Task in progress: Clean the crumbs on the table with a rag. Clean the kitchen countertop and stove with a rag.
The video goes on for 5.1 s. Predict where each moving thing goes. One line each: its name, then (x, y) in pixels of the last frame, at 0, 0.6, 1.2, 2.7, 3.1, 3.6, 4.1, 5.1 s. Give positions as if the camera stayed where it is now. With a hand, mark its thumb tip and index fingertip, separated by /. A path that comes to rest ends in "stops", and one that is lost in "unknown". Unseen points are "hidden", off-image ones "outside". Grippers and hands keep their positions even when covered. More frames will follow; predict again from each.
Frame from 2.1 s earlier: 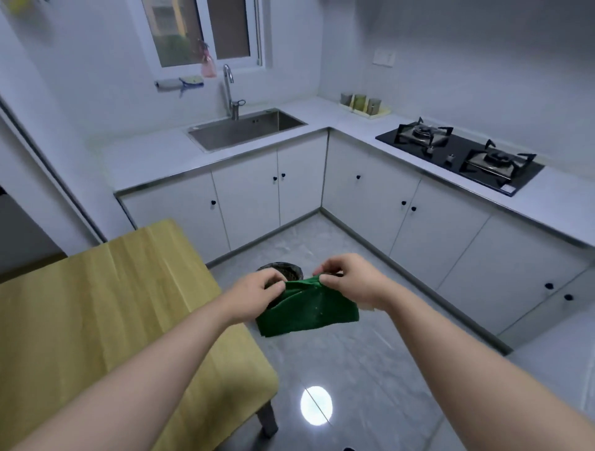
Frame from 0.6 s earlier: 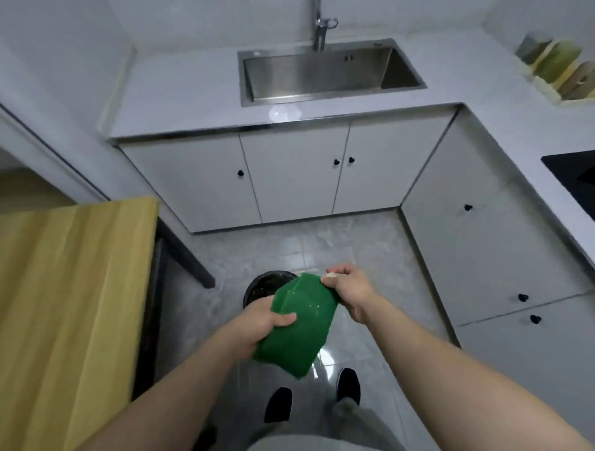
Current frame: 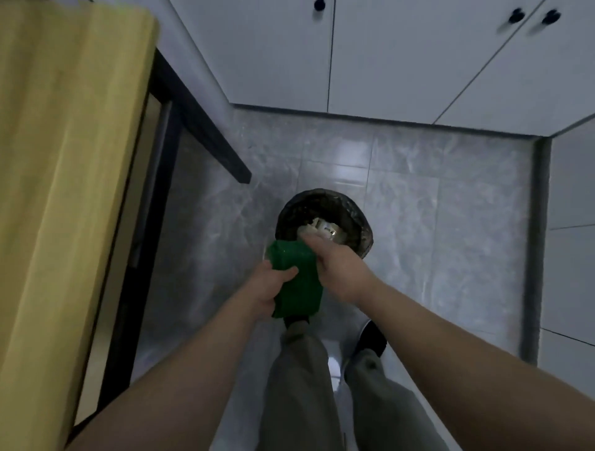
green rag: (297, 281) (300, 255) (298, 252) (298, 265) (293, 264) (286, 256) (277, 256) outside
left hand: (298, 270)/(300, 263) (299, 256)/(303, 247) (307, 256)/(310, 246) (298, 267)/(303, 257) (290, 264)/(293, 255) (285, 257)/(288, 245) (273, 259)/(276, 243) outside
right hand: (319, 261)/(305, 234) (314, 245)/(315, 243) (307, 250)/(306, 237) (307, 248)/(307, 248) (323, 246)/(326, 247) (298, 243)/(300, 239) (310, 242)/(309, 251) outside

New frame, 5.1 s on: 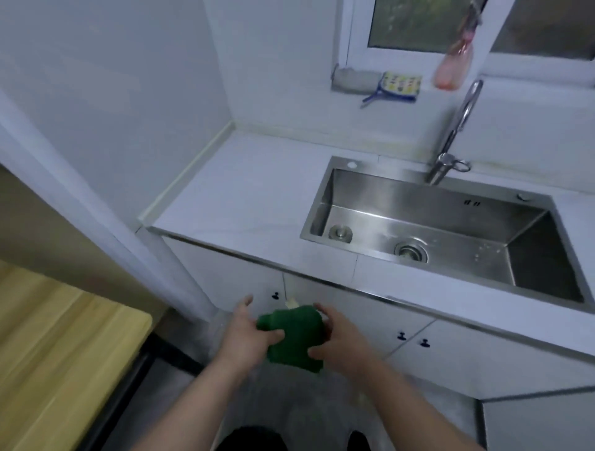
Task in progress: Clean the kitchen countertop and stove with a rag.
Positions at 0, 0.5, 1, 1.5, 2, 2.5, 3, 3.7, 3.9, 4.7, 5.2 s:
green rag: (295, 337) (320, 219) (293, 166) (295, 167) (331, 140) (336, 146) (319, 146) (304, 174) (301, 185) (273, 226) (276, 204)
left hand: (283, 336)/(260, 300) (312, 223)/(304, 216) (288, 158)/(279, 149) (285, 176)/(298, 164) (320, 141)/(329, 140) (319, 152)/(319, 153) (309, 147)/(310, 148) (296, 174)/(297, 176) (291, 183)/(293, 185) (263, 223)/(265, 225) (266, 199)/(266, 201)
right hand: (308, 356)/(312, 307) (333, 220)/(332, 205) (290, 172)/(307, 152) (295, 170)/(297, 164) (338, 147)/(338, 144) (339, 153)/(339, 152) (324, 149)/(325, 151) (314, 175)/(313, 176) (310, 186)/(309, 187) (283, 228)/(283, 231) (284, 207)/(284, 211)

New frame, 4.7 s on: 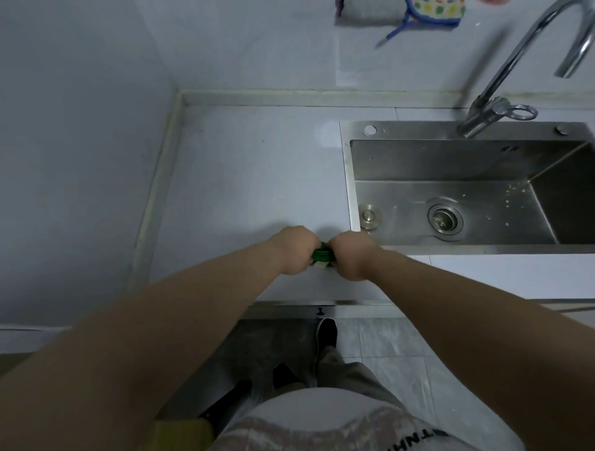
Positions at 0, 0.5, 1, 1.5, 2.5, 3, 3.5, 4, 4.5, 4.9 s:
green rag: (323, 256) (323, 228) (318, 117) (310, 104) (200, 98) (193, 108) (203, 133) (215, 138) (202, 109) (215, 112)
yellow crumbs: hidden hidden hidden hidden (239, 169) (239, 169) (239, 169) (227, 156) (217, 162) (217, 162)
left hand: (308, 255)/(309, 255) (306, 225)/(306, 227) (300, 110)/(311, 116) (301, 115)/(306, 114) (197, 108)/(198, 110) (192, 120)/(192, 124) (198, 139)/(194, 143) (208, 140)/(211, 148) (195, 109)/(188, 97) (176, 122)/(173, 115)
right hand: (338, 256)/(337, 258) (338, 230)/(337, 235) (323, 124)/(329, 125) (316, 118)/(317, 115) (208, 104)/(206, 104) (206, 107)/(201, 109) (214, 128)/(208, 125) (225, 131)/(212, 133) (209, 123)/(218, 111) (216, 111)/(219, 113)

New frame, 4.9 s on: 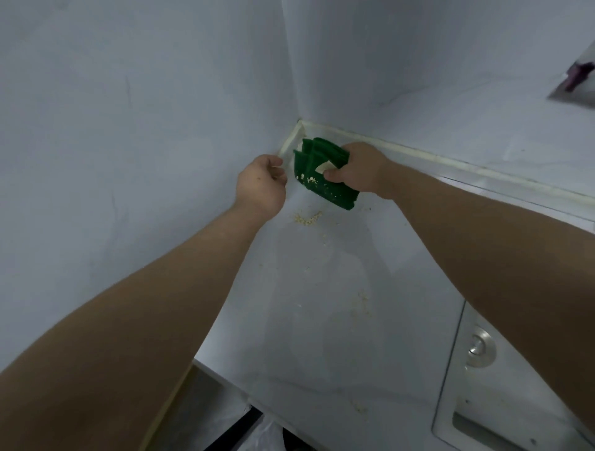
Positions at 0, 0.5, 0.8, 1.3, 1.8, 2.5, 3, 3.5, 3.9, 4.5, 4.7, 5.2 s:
green rag: (324, 173) (298, 141) (299, 148) (283, 200) (296, 152) (293, 129) (285, 204) (296, 151) (272, 192) (270, 291) (278, 306) (229, 296)
left hand: (277, 175)/(277, 163) (277, 199)/(281, 184) (277, 205)/(281, 193) (262, 205)/(266, 196) (257, 217)/(260, 203) (262, 219)/(264, 203) (253, 230)/(255, 215) (250, 244)/(256, 231) (226, 264)/(231, 246) (223, 306)/(227, 282) (223, 326)/(227, 296) (172, 372)/(180, 356)
right hand: (324, 174)/(329, 173) (316, 143)/(313, 129) (307, 153)/(312, 144) (289, 202)/(276, 189) (306, 158)/(306, 148) (306, 129)/(303, 121) (295, 204)/(278, 186) (311, 156)/(315, 145) (280, 196)/(283, 187) (284, 274)/(265, 279) (292, 287)/(268, 293) (247, 291)/(240, 285)

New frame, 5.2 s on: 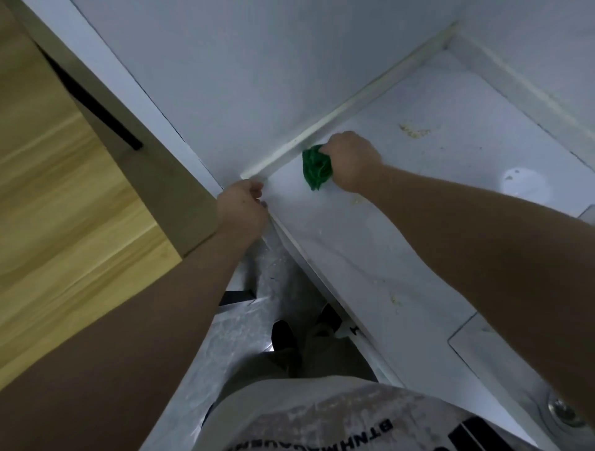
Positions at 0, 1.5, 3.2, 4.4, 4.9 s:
green rag: (317, 166) (353, 265) (451, 100) (399, 199) (535, 116)
left hand: (251, 201)/(259, 193) (339, 288)/(334, 295) (449, 89)/(449, 92) (389, 190)/(391, 188) (524, 105)/(531, 105)
right hand: (337, 167)/(330, 161) (368, 263)/(353, 263) (470, 108)/(465, 104) (418, 206)/(409, 202) (548, 129)/(541, 126)

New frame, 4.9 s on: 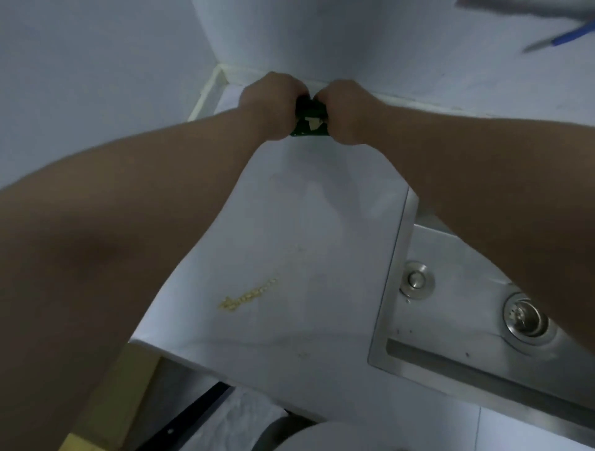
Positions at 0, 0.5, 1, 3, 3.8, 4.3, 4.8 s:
green rag: (311, 116) (319, 118) (291, 164) (361, 133) (299, 243) (283, 284) (263, 248)
left hand: (293, 113)/(301, 108) (308, 114)/(309, 110) (277, 158)/(283, 160) (349, 125)/(346, 128) (287, 238)/(296, 236) (270, 273)/(281, 274) (241, 247)/(253, 244)
right hand: (327, 121)/(324, 119) (334, 119)/(335, 118) (306, 168)/(305, 164) (375, 138)/(373, 132) (313, 257)/(313, 247) (290, 296)/(297, 293) (277, 256)/(274, 247)

